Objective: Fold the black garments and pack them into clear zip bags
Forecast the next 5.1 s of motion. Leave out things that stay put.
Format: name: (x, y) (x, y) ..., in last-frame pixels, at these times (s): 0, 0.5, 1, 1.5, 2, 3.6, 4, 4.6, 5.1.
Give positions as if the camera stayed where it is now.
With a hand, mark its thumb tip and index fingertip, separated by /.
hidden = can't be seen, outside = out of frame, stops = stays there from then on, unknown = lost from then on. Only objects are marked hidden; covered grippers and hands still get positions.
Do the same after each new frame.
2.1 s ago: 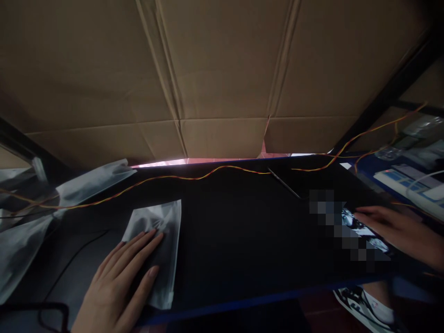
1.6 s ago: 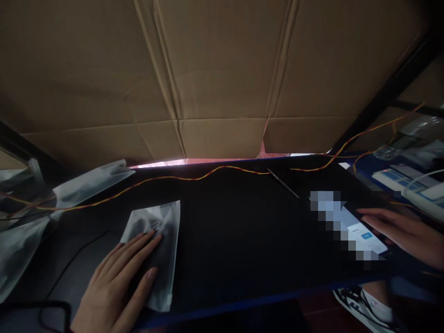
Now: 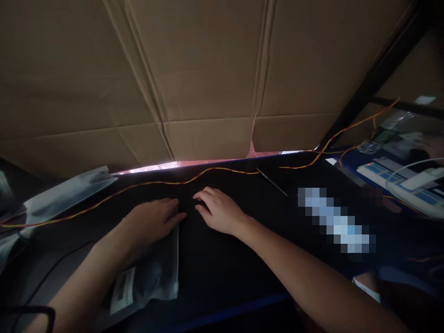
left hand: (183, 213)/(172, 219) (187, 204)/(180, 215) (188, 204)/(181, 215) (188, 204)/(180, 214) stops
right hand: (197, 206)/(192, 200) (199, 209)/(194, 203) (199, 210)/(194, 204) (230, 193)/(222, 191) (347, 219)/(340, 209) (351, 217)/(341, 206) (350, 217)/(341, 206) (351, 217)/(338, 215) (351, 217)/(338, 216)

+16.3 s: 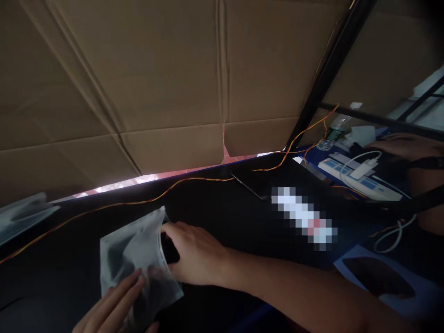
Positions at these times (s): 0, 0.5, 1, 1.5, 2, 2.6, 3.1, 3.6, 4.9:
black garment: (161, 254) (184, 223) (177, 243) (203, 226) (193, 230) (187, 240) (190, 242) (188, 234) (181, 262)
right hand: (148, 277)/(151, 239) (197, 215)/(194, 202) (179, 232)/(175, 226) (216, 189)/(212, 182) (231, 194)/(219, 194) (214, 236)/(205, 232) (215, 235)/(206, 226) (206, 190)/(206, 189) (225, 294)/(180, 313)

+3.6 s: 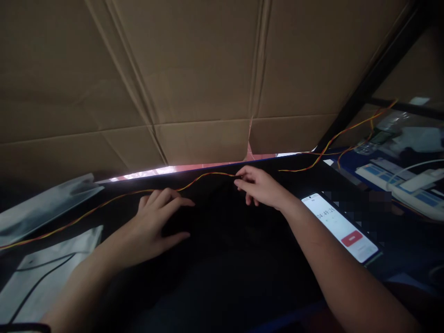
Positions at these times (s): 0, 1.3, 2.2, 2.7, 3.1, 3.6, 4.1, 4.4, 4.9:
black garment: (212, 227) (205, 251) (202, 241) (205, 255) (210, 261) (226, 257) (230, 247) (205, 246) (212, 246)
left hand: (183, 232)/(191, 212) (191, 287)/(179, 274) (175, 209)/(181, 197) (168, 257)/(179, 239) unknown
right hand: (234, 186)/(233, 184) (259, 295)/(211, 302) (225, 200)/(219, 199) (250, 242)/(237, 230) (275, 252)/(266, 251) (282, 230)/(282, 214) (282, 212)/(285, 210) (215, 226)/(213, 225) (255, 222)/(256, 212)

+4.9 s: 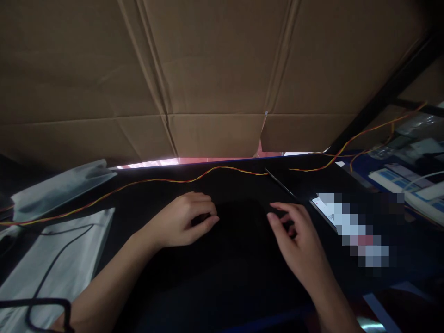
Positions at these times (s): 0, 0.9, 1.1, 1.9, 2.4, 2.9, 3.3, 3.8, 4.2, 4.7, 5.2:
translucent zip bag with barcode label: (58, 266) (58, 266) (58, 266) (162, 237) (204, 225) (177, 225) (177, 224) (192, 238) (202, 238) (198, 257) (198, 264)
black garment: (225, 236) (215, 237) (236, 239) (239, 238) (239, 238) (237, 227) (226, 228) (222, 230) (212, 245) (201, 262) hidden
left hand: (217, 217)/(213, 225) (209, 196)/(203, 210) (231, 244)/(212, 248) unknown
right hand: (269, 217)/(268, 208) (226, 229)/(221, 227) (259, 208)/(252, 207) (254, 203)/(246, 206) (223, 203)/(220, 206) (228, 242)/(220, 225) (223, 240)/(209, 226) (215, 246)/(207, 235) (209, 275)/(202, 254) (204, 286)/(191, 270) unknown

